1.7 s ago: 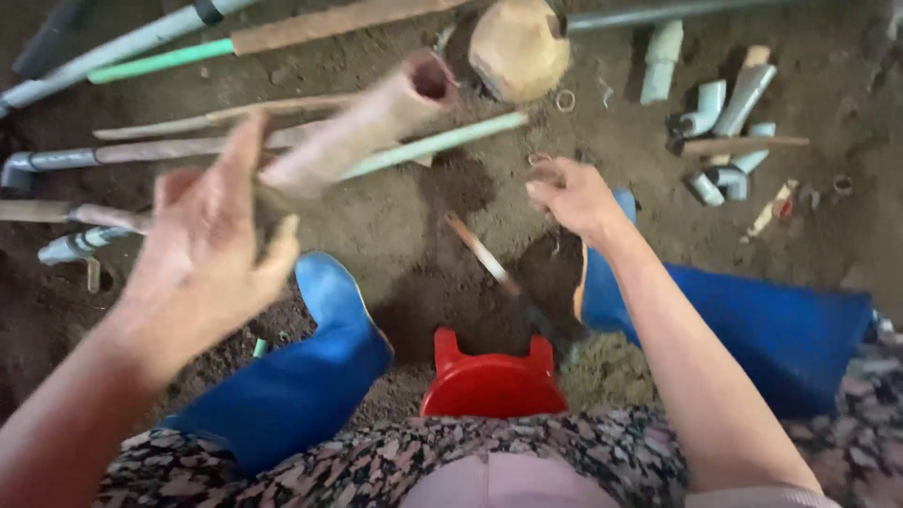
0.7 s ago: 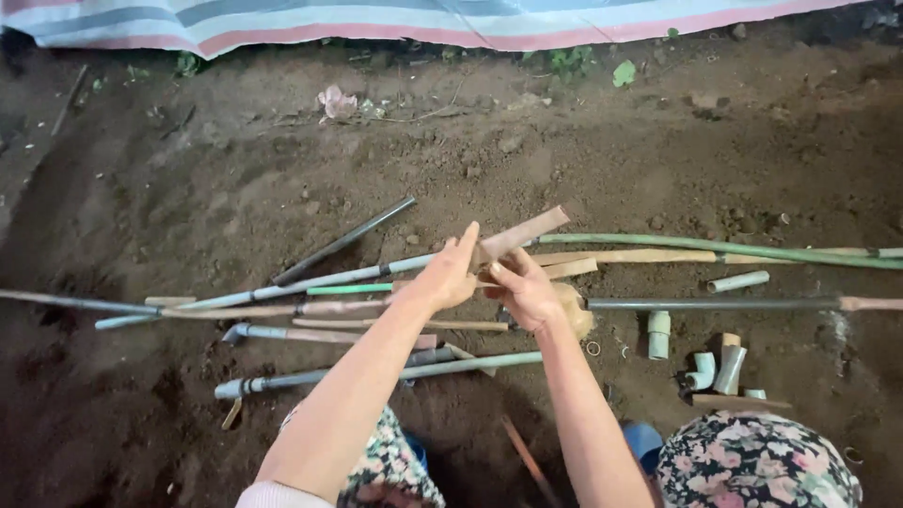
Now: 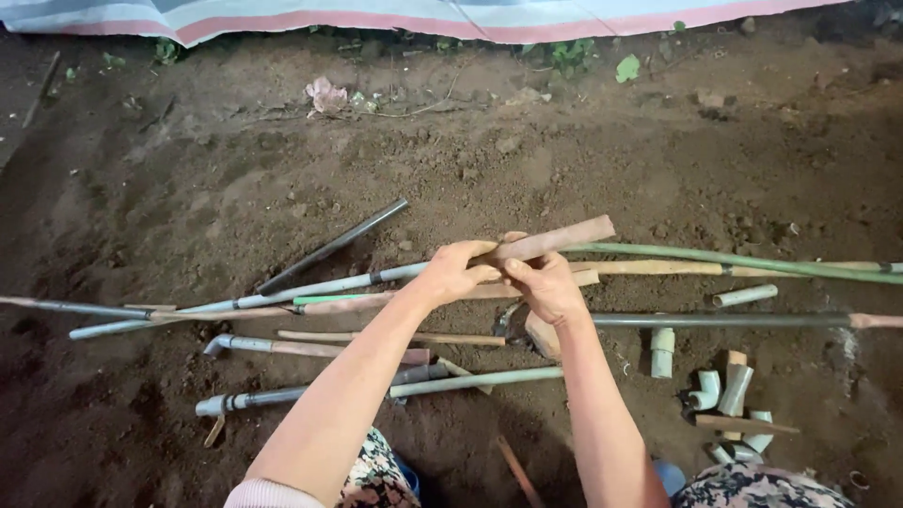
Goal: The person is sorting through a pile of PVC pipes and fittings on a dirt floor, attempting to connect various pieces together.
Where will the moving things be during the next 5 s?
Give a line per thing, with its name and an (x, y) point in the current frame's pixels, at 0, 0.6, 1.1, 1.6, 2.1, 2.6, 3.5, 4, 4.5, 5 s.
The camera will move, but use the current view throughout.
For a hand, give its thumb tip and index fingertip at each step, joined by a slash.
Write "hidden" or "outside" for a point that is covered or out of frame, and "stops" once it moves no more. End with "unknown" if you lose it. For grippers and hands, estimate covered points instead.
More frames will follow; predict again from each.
long pinkish-brown hose with joined pipe sections: (501, 255) (409, 302) (412, 307) (396, 321) (383, 322) (371, 336) (361, 331) (381, 313) (369, 311) (372, 320)
left hand: (495, 265)/(495, 242) (502, 267)/(499, 256) (517, 284)/(514, 260) (511, 271)/(509, 267) (528, 289)/(516, 262) (516, 283)/(514, 273) (514, 287)/(510, 267) (503, 287)/(498, 265) (492, 297)/(491, 270) (500, 289)/(494, 265)
right hand: (502, 264)/(506, 242) (506, 252)/(511, 246) (516, 269)/(522, 261) (518, 259)/(522, 254) (533, 264)/(539, 257) (525, 262)/(536, 267) (517, 264)/(529, 244) (542, 257)/(549, 262) (519, 274)/(531, 260) (529, 262)/(537, 255)

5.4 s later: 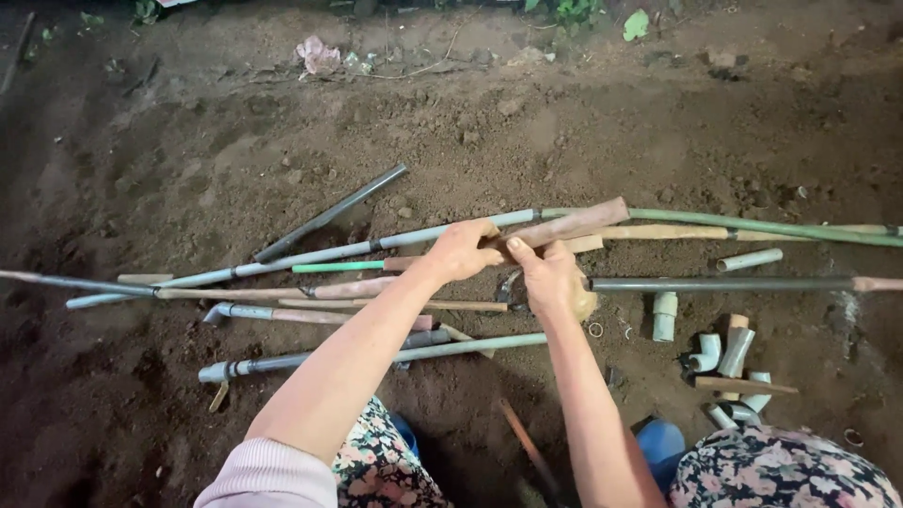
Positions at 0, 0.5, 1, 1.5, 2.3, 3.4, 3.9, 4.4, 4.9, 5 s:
long pinkish-brown hose with joined pipe sections: (372, 286) (362, 280) (368, 283) (373, 276) (500, 253) (410, 266) (508, 247) (404, 260) (505, 246) (501, 251)
left hand: (504, 260)/(501, 239) (486, 263)/(483, 241) (507, 254)/(503, 235) (483, 262)/(480, 249) (487, 267)/(480, 259) (512, 250)/(512, 242) (505, 249)/(486, 247) (504, 255)/(500, 240) (505, 257)/(499, 246) (490, 261)/(485, 249)
right hand: (510, 244)/(520, 241) (534, 232)/(545, 220) (518, 237)/(525, 230) (511, 243)/(518, 238) (522, 237)/(533, 228) (510, 243)/(519, 227) (521, 241)/(527, 231) (521, 251)/(530, 242) (528, 238)/(534, 234) (533, 237)/(536, 233)

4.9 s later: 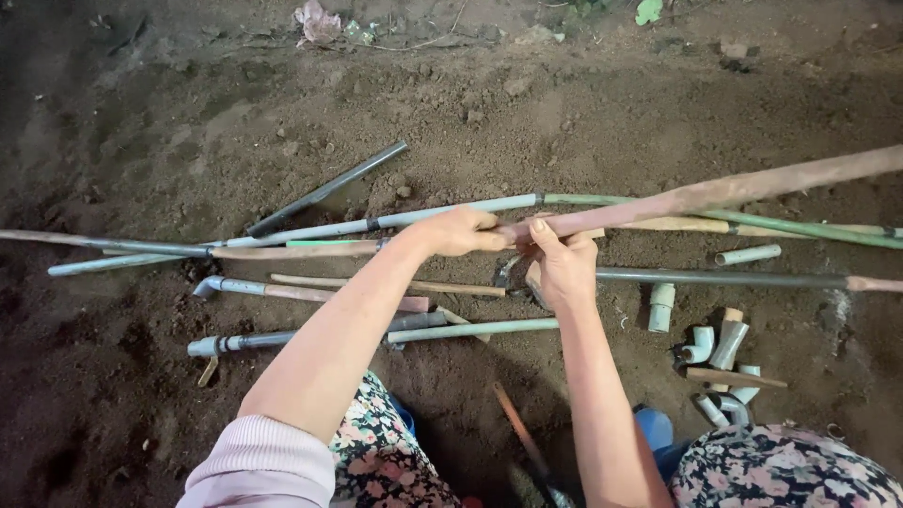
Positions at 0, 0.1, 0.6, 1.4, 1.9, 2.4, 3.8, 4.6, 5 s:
long pinkish-brown hose with joined pipe sections: (511, 233) (507, 238) (411, 240) (390, 241) (389, 243) (388, 250) (358, 264) (393, 268) (411, 260)
left hand: (512, 244)/(505, 232) (496, 247)/(490, 234) (506, 239)/(503, 228) (491, 258)/(490, 230) (501, 256)/(501, 233) (489, 262)/(494, 241) (490, 263)/(485, 248) (520, 266)/(514, 247) (399, 242)/(384, 238)
right hand: (535, 226)/(542, 222) (540, 224)/(544, 221) (510, 232)/(518, 228) (501, 253)/(517, 240) (507, 243)/(519, 235) (500, 241)/(514, 235) (520, 263)/(532, 256) (531, 251)/(543, 246) (575, 242)/(574, 246)

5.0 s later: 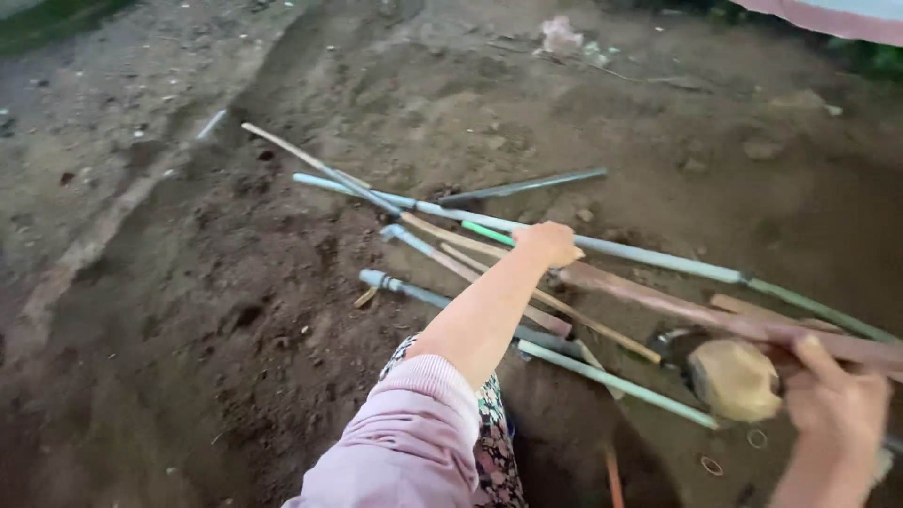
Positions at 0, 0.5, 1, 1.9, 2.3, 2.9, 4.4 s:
long pinkish-brown hose with joined pipe sections: (586, 275) (560, 251) (535, 226) (476, 268) (509, 275) (502, 284) (502, 294)
left hand: (581, 254)/(563, 245) (470, 225)/(469, 241) (395, 158)/(391, 171) (630, 321)/(647, 287) (657, 312)/(663, 286) (666, 307)/(656, 312) (698, 327)/(689, 320)

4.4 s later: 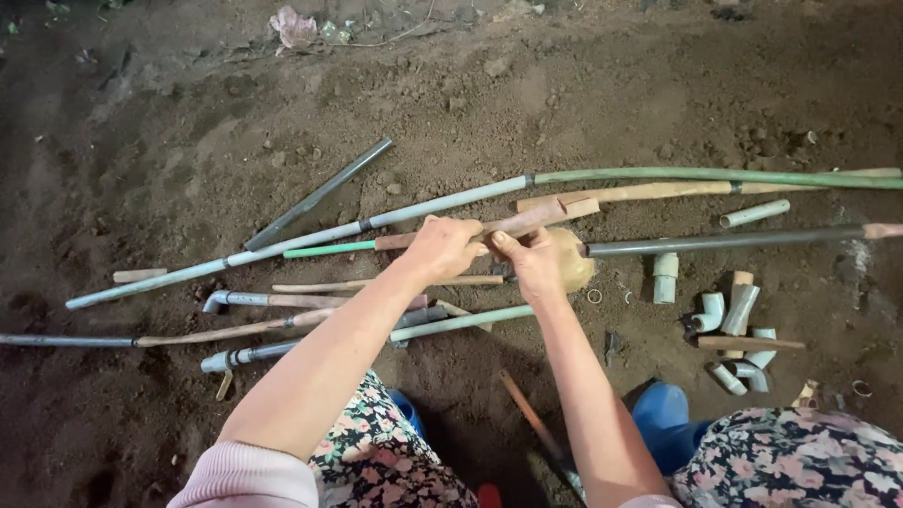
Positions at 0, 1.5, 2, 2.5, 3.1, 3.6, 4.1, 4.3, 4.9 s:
left hand: (483, 248)/(478, 246) (487, 242)/(480, 223) (487, 239)/(476, 222) (484, 244)/(476, 234) (493, 261)/(495, 241) (489, 249)/(488, 231) (479, 255)/(486, 237) (488, 259)/(490, 247) (482, 267)/(477, 262)
right hand: (492, 234)/(501, 226) (568, 353)/(624, 300) unknown

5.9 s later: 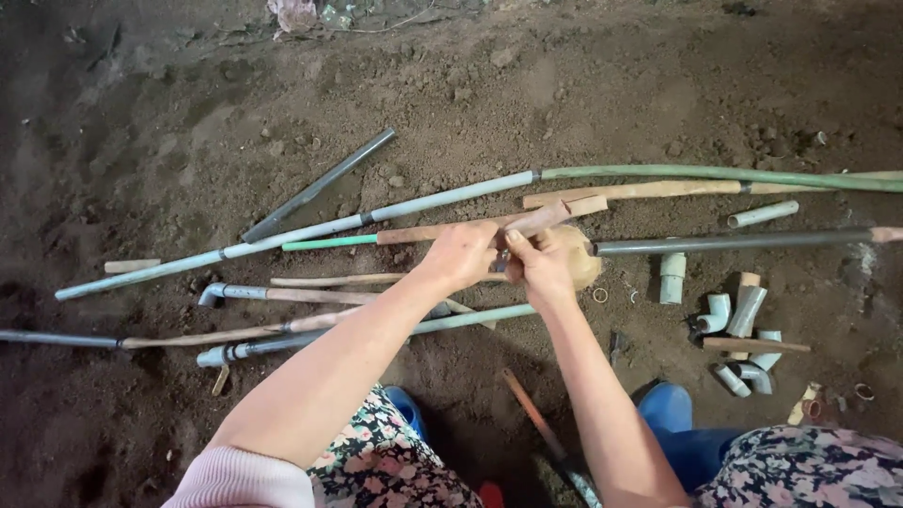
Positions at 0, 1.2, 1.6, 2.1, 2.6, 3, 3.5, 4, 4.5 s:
long pinkish-brown hose with joined pipe sections: (310, 322) (311, 311) (313, 304) (315, 289) (317, 306) (315, 299) (322, 293) (334, 301) (335, 302)
long dark gray pipe with pink hose end: (796, 238) (796, 238) (796, 238) (796, 238) (796, 238) (796, 238) (796, 238) (815, 226) (823, 217)
left hand: (495, 259)/(492, 242) (483, 259)/(482, 246) (484, 260)/(487, 241) (461, 265)/(464, 242) (462, 281)/(457, 257) (459, 275)/(459, 245) (461, 266)/(460, 241) (468, 279)/(462, 270) (468, 278)/(465, 271)
right hand: (510, 232)/(514, 234) (480, 248)/(487, 232) (479, 246)/(486, 231) (477, 247)/(484, 226) (473, 254)/(478, 240) (476, 264)/(483, 251) (614, 261)/(606, 269) (619, 243)/(627, 259) (625, 244)/(634, 251)

